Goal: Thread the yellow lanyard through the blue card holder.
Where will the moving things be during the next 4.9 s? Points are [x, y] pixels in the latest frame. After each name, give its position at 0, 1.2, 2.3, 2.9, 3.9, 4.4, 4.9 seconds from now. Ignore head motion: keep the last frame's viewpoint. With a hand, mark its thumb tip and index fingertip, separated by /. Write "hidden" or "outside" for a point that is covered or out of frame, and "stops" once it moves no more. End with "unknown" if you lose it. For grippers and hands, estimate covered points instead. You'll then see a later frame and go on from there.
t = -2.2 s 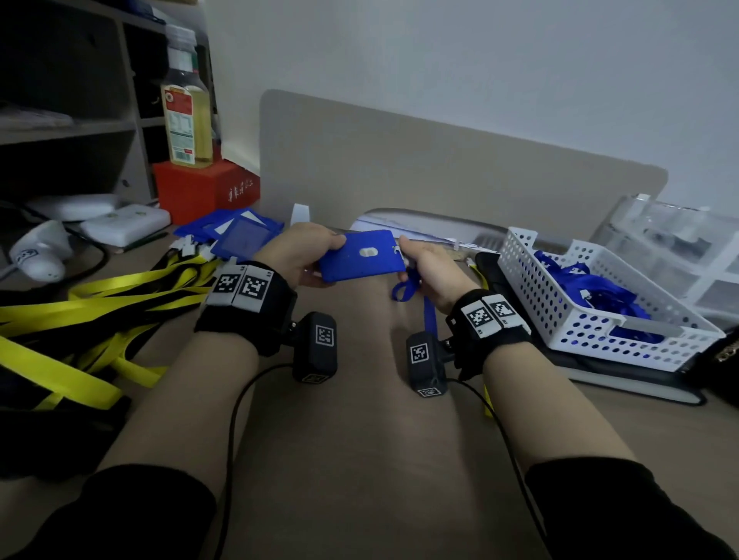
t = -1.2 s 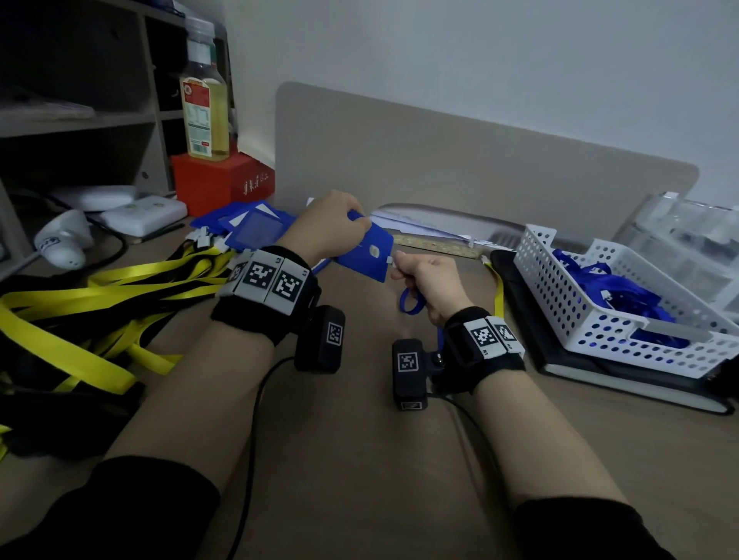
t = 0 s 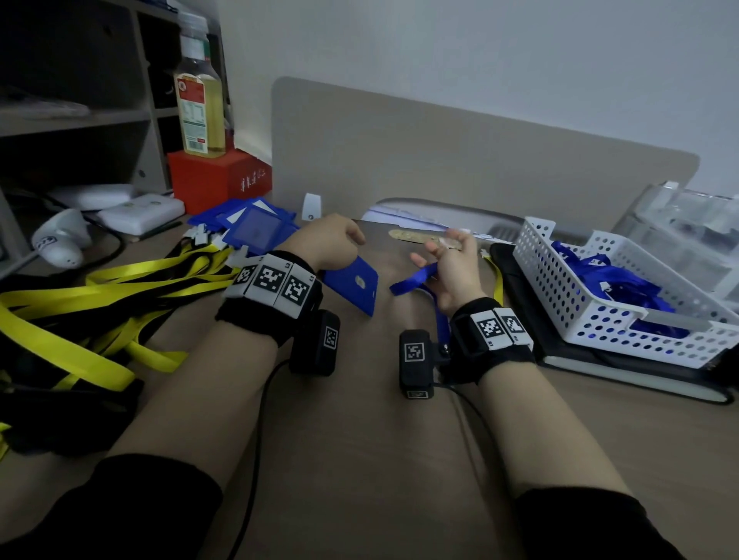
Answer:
blue card holder: [351, 283] [374, 289] [422, 279] [433, 286] [408, 278] [405, 278] [387, 272]
blue lanyard: [427, 288] [437, 289] [526, 275] [593, 271] hidden hidden hidden
yellow lanyard: [499, 291] [499, 291] [499, 291] [499, 291] [499, 291] [501, 407] [478, 396]
left hand: [345, 247]/[369, 239] [365, 249]/[388, 256] [412, 242]/[432, 247] [425, 249]/[443, 255] [402, 246]/[414, 243] [397, 244]/[413, 241] [376, 239]/[389, 235]
right hand: [442, 256]/[443, 233] [438, 279]/[441, 280] [534, 263]/[549, 255] [600, 249]/[611, 247] [474, 286]/[487, 282] [457, 295]/[457, 305] [429, 286]/[441, 291]

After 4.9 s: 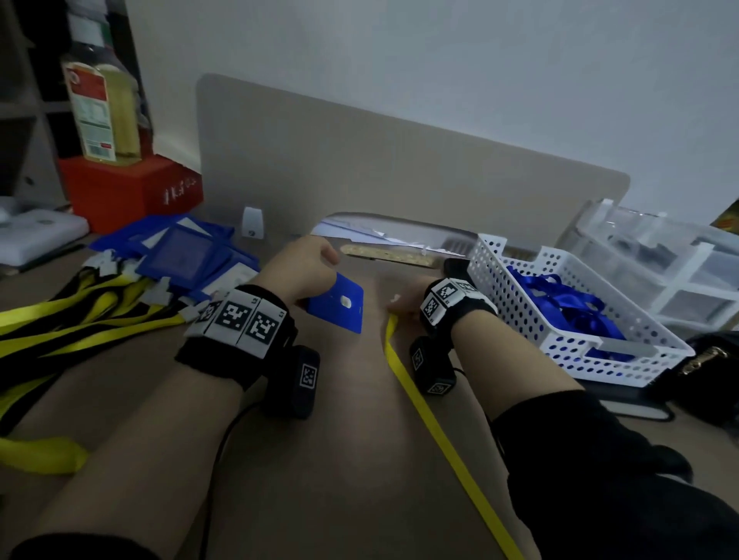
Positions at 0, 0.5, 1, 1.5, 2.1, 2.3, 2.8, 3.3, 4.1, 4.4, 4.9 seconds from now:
blue card holder: [337, 303] [342, 275] [357, 294] [347, 288] [343, 256] [342, 268] [332, 251] [333, 256] [332, 256] [338, 253] [339, 250]
yellow lanyard: [439, 433] [458, 461] [441, 466] [438, 451] [437, 451] [436, 452] [430, 447] [439, 461] [440, 459] [433, 453] [435, 449]
left hand: [324, 266]/[339, 260] [322, 249]/[333, 241] [376, 314]/[342, 289] [357, 325]/[340, 276] [348, 289]/[339, 251] [368, 289]/[341, 262] [347, 271]/[350, 268] [359, 274]/[365, 267] [353, 270]/[351, 265] [355, 272]/[354, 269] [354, 274]/[355, 271]
right hand: [384, 310]/[397, 313] [387, 269]/[387, 277] [373, 246]/[367, 257] [394, 251]/[379, 260] [397, 255]/[397, 262] [390, 237]/[387, 262] [385, 253]/[372, 260] [377, 251]/[356, 252] [361, 269]/[363, 260] [366, 269]/[362, 260] [381, 266]/[380, 271]

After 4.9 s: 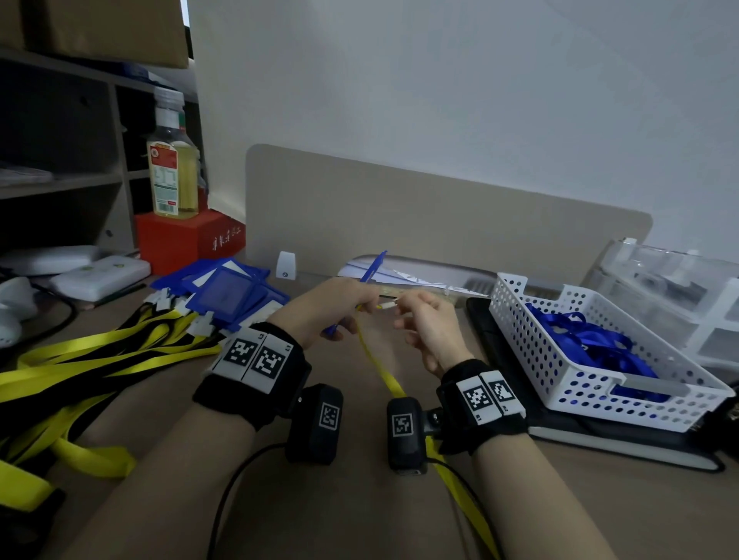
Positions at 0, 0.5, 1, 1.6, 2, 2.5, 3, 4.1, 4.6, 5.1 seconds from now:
blue card holder: [360, 286] [368, 301] [367, 299] [362, 296] [360, 290] [364, 282] [360, 288] [375, 282] [359, 279] [356, 284]
left hand: [374, 308]/[375, 305] [352, 317]/[356, 294] [353, 315]/[360, 288] [347, 311]/[352, 290] [342, 309]/[343, 291] [348, 301]/[361, 267] [339, 312]/[372, 270] [376, 304]/[393, 272] [331, 286]/[370, 245] [330, 289]/[341, 242]
right hand: [400, 302]/[399, 306] [407, 295]/[406, 291] [401, 300]/[401, 292] [392, 294]/[388, 292] [391, 290]/[380, 291] [392, 278]/[378, 272] [385, 287]/[366, 283] [404, 275]/[386, 280] [405, 275]/[388, 297] [384, 294]/[385, 303]

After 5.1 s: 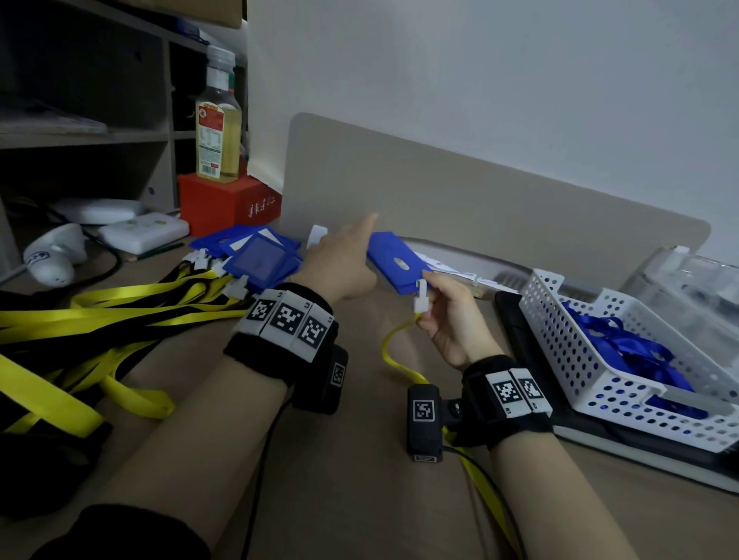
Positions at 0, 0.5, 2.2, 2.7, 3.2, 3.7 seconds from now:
blue card holder: [397, 262] [405, 239] [246, 240] stops
yellow lanyard: [450, 441] [439, 422] outside outside outside outside
bunch of yellow and black lanyards: [110, 330] [110, 330] [110, 330] [114, 339] [122, 341] [135, 338]
left hand: [367, 265]/[381, 219] [396, 274]/[390, 299] [173, 322]/[150, 317] [181, 314]/[158, 313] [211, 307]/[188, 306] [235, 311]/[213, 308]
right hand: [419, 276]/[421, 285] [410, 263]/[407, 259] [261, 267]/[266, 276] [247, 260]/[246, 266] [261, 268]/[258, 270] [275, 274]/[271, 279]

